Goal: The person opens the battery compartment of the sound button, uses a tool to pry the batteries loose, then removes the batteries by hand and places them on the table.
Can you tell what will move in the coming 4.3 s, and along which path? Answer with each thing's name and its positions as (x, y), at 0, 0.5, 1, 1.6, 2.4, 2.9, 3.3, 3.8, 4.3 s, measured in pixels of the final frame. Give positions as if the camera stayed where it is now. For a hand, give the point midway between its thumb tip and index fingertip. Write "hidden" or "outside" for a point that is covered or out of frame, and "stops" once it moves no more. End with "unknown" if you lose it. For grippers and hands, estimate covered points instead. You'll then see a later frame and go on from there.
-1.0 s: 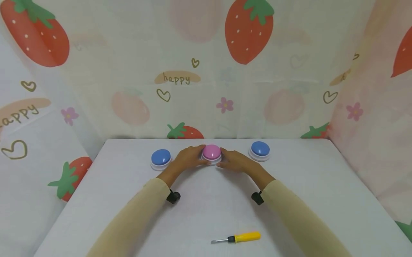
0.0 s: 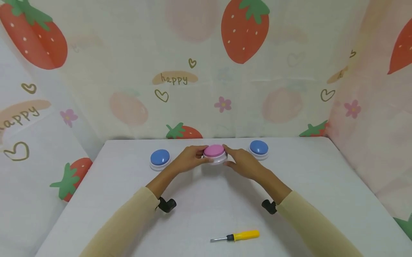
pink sound button with white base: (214, 154) (219, 165) (220, 171) (221, 175) (222, 185) (221, 191) (221, 193) stops
white battery cover: hidden hidden hidden (222, 183) (222, 191) (221, 197) stops
left hand: (209, 152) (212, 161) (213, 172) (212, 175) (211, 180) (213, 185) (214, 187) (215, 190) (216, 191)
right hand: (220, 154) (224, 165) (226, 169) (226, 169) (226, 176) (225, 185) stops

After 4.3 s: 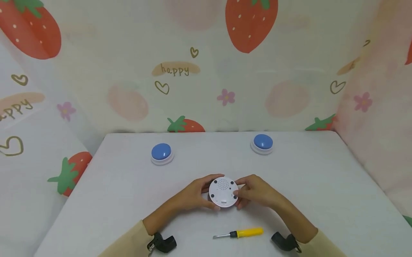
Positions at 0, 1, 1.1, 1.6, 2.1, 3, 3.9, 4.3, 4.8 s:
right hand: (229, 185) (220, 192) (220, 193) (221, 196) (222, 196) (223, 198) (219, 197) (221, 196) (223, 193)

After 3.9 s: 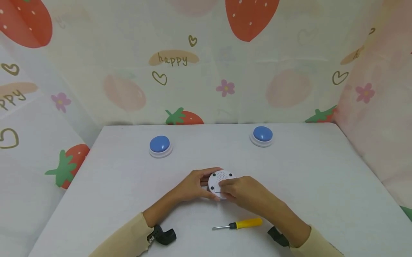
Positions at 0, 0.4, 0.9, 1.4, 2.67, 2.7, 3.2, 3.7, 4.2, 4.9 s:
white battery cover: (218, 189) (218, 189) (219, 189) (218, 189) (219, 189) (219, 189) (219, 188) (240, 177) (279, 174) (303, 168)
right hand: (218, 190) (221, 189) (222, 186) (223, 188) (222, 186) (222, 186) (224, 185) (242, 177) (273, 173) (300, 170)

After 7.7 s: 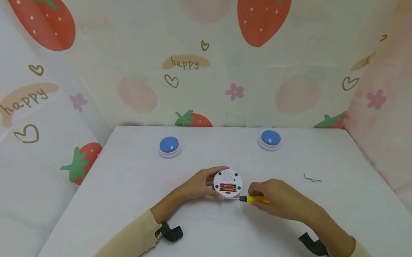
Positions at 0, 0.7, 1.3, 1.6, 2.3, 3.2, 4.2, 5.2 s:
yellow-handled screwdriver: (248, 199) (256, 179) (255, 180) (255, 180) (254, 181) (256, 179) stops
right hand: (246, 198) (252, 178) (251, 179) (251, 180) (252, 180) (251, 176) stops

